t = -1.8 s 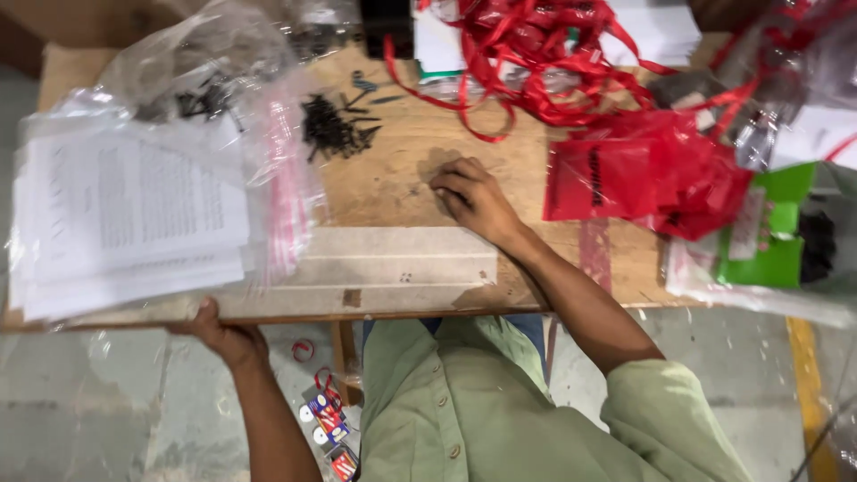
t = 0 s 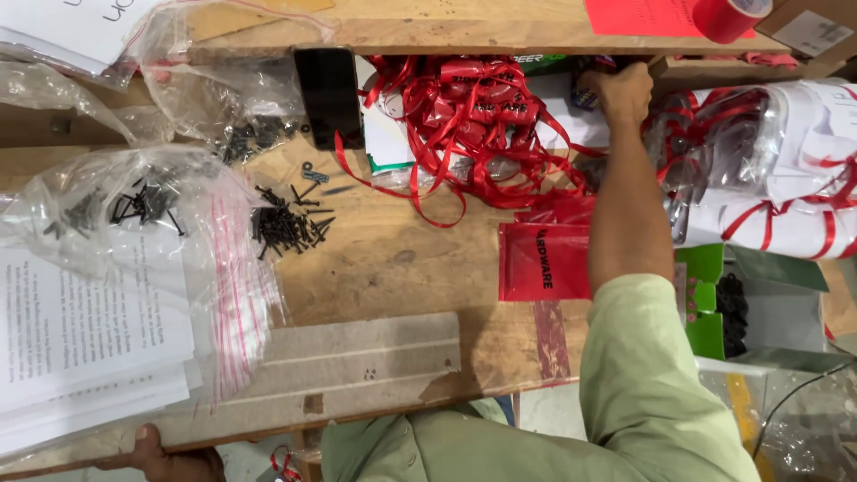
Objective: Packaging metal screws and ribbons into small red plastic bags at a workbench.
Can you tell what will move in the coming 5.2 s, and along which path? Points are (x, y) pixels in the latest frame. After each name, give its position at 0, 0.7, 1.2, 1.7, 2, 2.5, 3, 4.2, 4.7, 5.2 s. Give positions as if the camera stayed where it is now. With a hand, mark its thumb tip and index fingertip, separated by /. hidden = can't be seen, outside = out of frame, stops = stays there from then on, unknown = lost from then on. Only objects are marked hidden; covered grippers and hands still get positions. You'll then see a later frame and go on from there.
small blue and red Petro box: (589, 91) (467, 319) (387, 369) (374, 392) (373, 388) (373, 390) (372, 387) (404, 376) (397, 368) (395, 371)
grey-blue plastic wall plugs: (315, 174) (315, 174) (315, 174) (315, 174) (315, 174) (329, 191) (357, 209) hidden hidden hidden
right hand: (586, 81)/(617, 80) (511, 305)/(486, 288) (426, 349)/(414, 313) (423, 334)/(409, 332) (362, 251)/(342, 242) (335, 192)/(330, 190) (365, 221)/(369, 214) (410, 353)/(410, 343) (410, 362)/(426, 360) (419, 362)/(417, 362)

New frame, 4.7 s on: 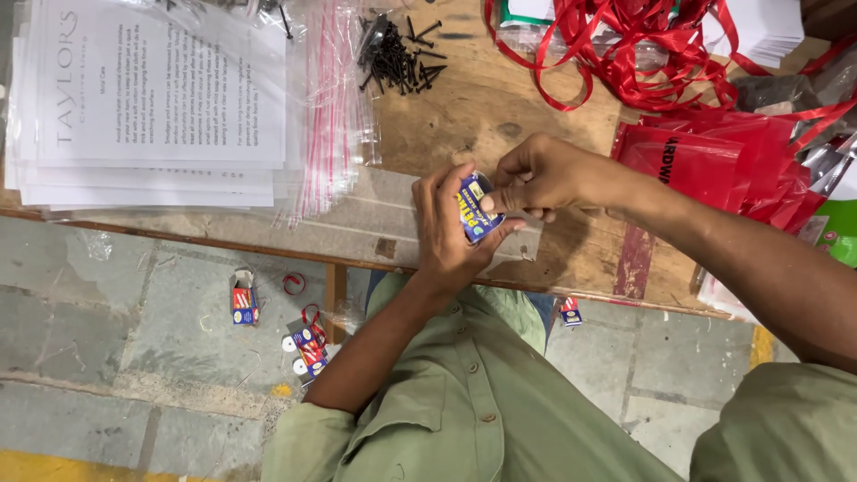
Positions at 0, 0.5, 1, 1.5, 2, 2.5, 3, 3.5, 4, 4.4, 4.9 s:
small blue and red Petro box: (478, 208) (477, 208) (478, 211) (478, 202) (485, 204) (787, 38) (817, 20) (793, 11) hidden hidden hidden
left hand: (521, 226)/(468, 167) (512, 222)/(464, 164) (518, 228)/(469, 172) (506, 223)/(444, 165) (505, 227)/(448, 166) (507, 233)/(463, 165) (505, 226)/(469, 158) (507, 224)/(476, 154) (507, 226)/(476, 155) (505, 217)/(481, 164) (452, 243)/(454, 220)
right hand: (491, 207)/(505, 213) (506, 206)/(499, 209) (484, 210)/(485, 186) (493, 188)/(480, 176) (500, 239)/(514, 206) (813, 43)/(796, 48) (797, 33)/(834, 34) (747, 50)/(788, 43) (771, 66)/(802, 33) (807, 54)/(820, 24) (457, 160)/(446, 126)

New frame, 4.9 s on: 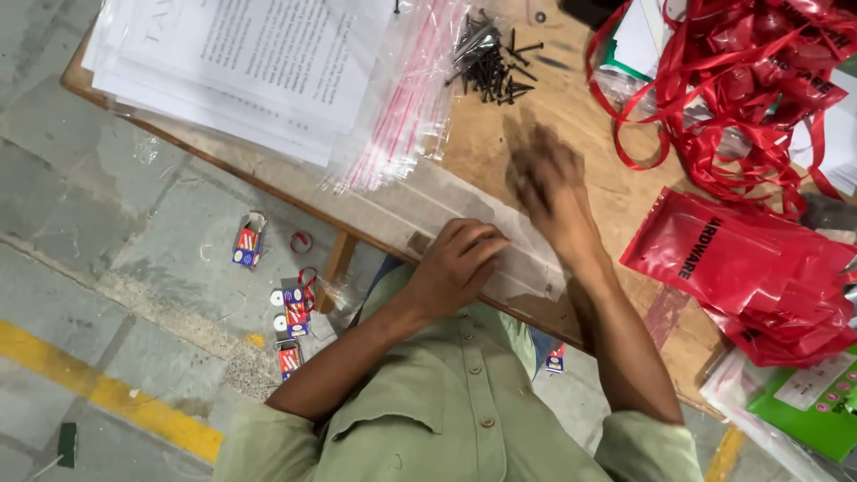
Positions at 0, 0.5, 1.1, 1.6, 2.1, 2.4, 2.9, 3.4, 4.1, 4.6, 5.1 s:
handful of black screws: hidden (503, 145) (534, 235) (527, 234) (532, 236) (539, 250) (498, 222) (484, 237) (439, 237) (439, 236) (449, 233)
few black screws: hidden hidden hidden hidden hidden hidden hidden hidden hidden (502, 133) (531, 192)
left hand: (495, 264)/(507, 243) (489, 268)/(499, 252) (522, 244)/(527, 228) (514, 231)/(523, 205) (521, 240)/(537, 207) (526, 250)/(540, 231) (499, 233)/(511, 228) (445, 215)/(499, 211) (381, 216)/(454, 204) (380, 215)/(457, 205) (390, 212)/(465, 201)
right hand: (521, 184)/(522, 148) (508, 176)/(501, 155) (553, 247)/(556, 233) (558, 270)/(564, 256) (565, 272)/(583, 244) (553, 278)/(560, 256) (555, 277)/(564, 262) (509, 254)/(514, 244) (479, 149)/(483, 128) (510, 144)/(508, 126) (544, 208)/(547, 186)

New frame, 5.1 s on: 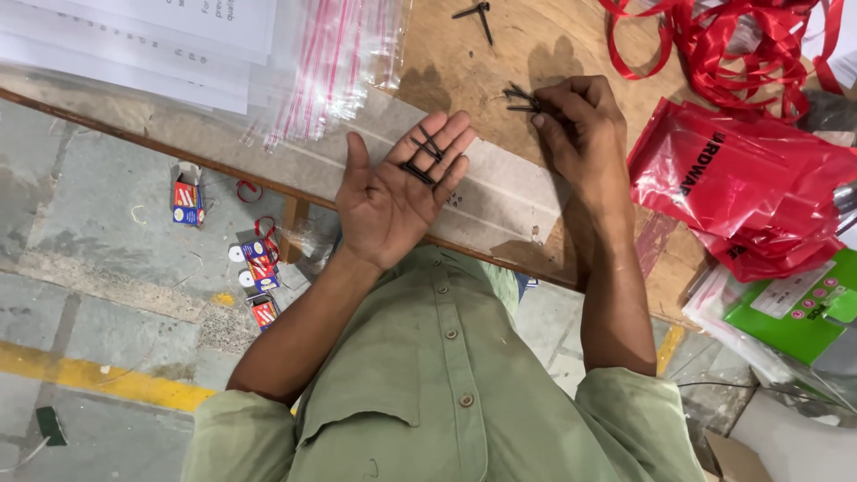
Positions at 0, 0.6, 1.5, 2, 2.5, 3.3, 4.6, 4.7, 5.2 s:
handful of black screws: (423, 158) (423, 159) (456, 162) (461, 164) (453, 169) (447, 170) (448, 161) stops
few black screws: (522, 99) (521, 108) (524, 134) (526, 135) (527, 134) (513, 149) hidden hidden hidden
single black screw: hidden hidden hidden hidden hidden hidden (519, 71) (518, 82) (490, 133)
left hand: (346, 133)/(442, 114) (347, 135)/(443, 115) (382, 135)/(482, 121) (381, 133)/(486, 120) (411, 133)/(454, 161) (402, 131)/(479, 112) (397, 131)/(466, 108) stops
right hand: (537, 119)/(543, 91) (529, 119)/(535, 106) (533, 140)/(527, 128) (536, 141)/(531, 129) (537, 140)/(533, 128) (521, 162)/(521, 141) (530, 84)/(522, 88) (532, 97)/(523, 95) (493, 146)/(487, 133)

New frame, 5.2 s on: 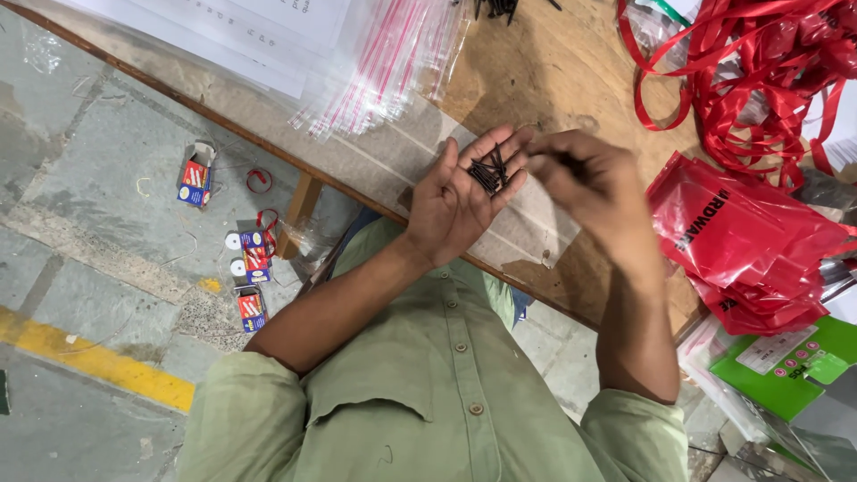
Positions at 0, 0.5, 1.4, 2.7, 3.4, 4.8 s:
left hand: (449, 138)/(512, 127) (454, 142)/(507, 132) (453, 140)/(508, 132) (454, 138)/(509, 125) (468, 147)/(499, 128) (467, 143)/(509, 123)
right hand: (540, 164)/(534, 152) (569, 52)/(571, 32) outside (530, 180)/(542, 157) (582, 15)/outside (541, 175)/(548, 163)

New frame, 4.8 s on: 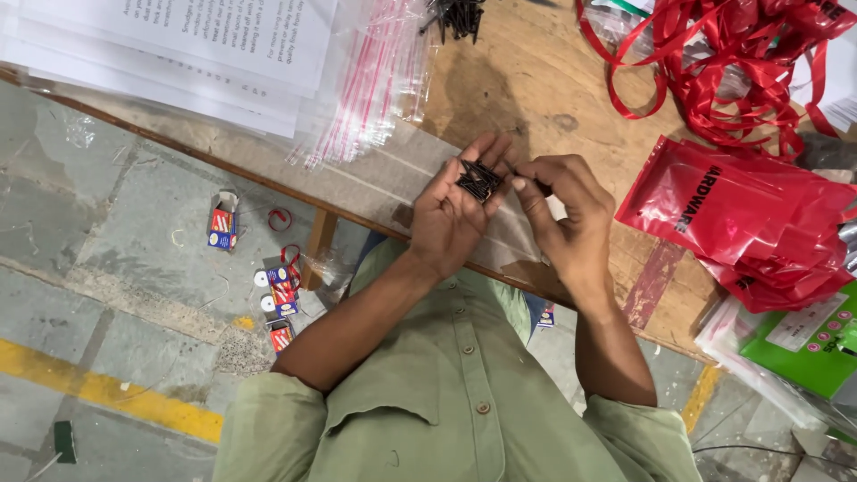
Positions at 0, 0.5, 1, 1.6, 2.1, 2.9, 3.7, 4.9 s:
handful of black screws: (478, 179) (481, 180) (476, 179) (545, 173) (557, 167) (511, 180) (511, 186) (502, 189)
few black screws: hidden hidden hidden hidden (559, 189) (578, 203) stops
left hand: (451, 157)/(490, 133) (454, 160)/(492, 140) (451, 159)/(490, 138) (537, 158)/(554, 144) (544, 151)/(565, 113) (501, 157)/(530, 125) (509, 205)/(531, 128) (515, 206)/(524, 131)
right hand: (520, 179)/(525, 166) (530, 45)/(524, 10) (533, 16)/(538, 5) (591, 161)/(556, 141) (599, 171)/(572, 136) (653, 206)/(603, 149) (651, 208)/(601, 156) (649, 207)/(594, 167)

